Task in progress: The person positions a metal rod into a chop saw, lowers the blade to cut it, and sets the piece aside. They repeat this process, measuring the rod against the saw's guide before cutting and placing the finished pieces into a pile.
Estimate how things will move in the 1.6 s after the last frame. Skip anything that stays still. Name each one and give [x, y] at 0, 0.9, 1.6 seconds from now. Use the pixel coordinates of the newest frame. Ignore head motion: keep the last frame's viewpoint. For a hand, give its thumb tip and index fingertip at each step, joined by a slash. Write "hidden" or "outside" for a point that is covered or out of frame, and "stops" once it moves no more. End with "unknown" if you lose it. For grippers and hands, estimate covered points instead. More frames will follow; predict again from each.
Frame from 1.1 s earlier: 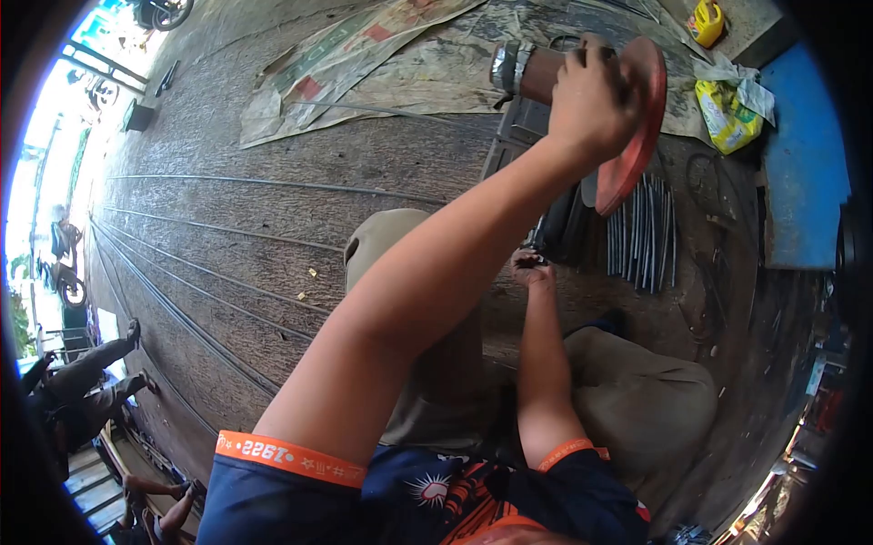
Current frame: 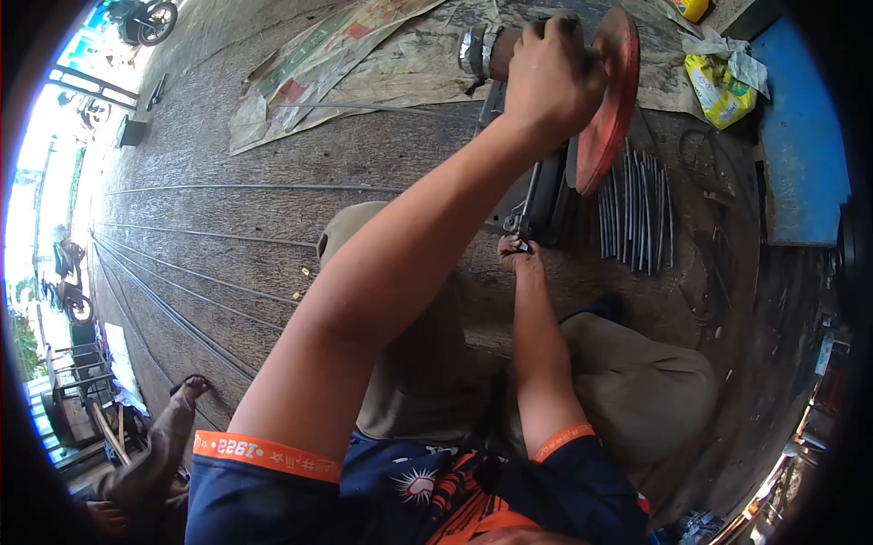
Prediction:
left hand: [597, 60]/[575, 25] [605, 60]/[589, 27] [605, 62]/[595, 23]

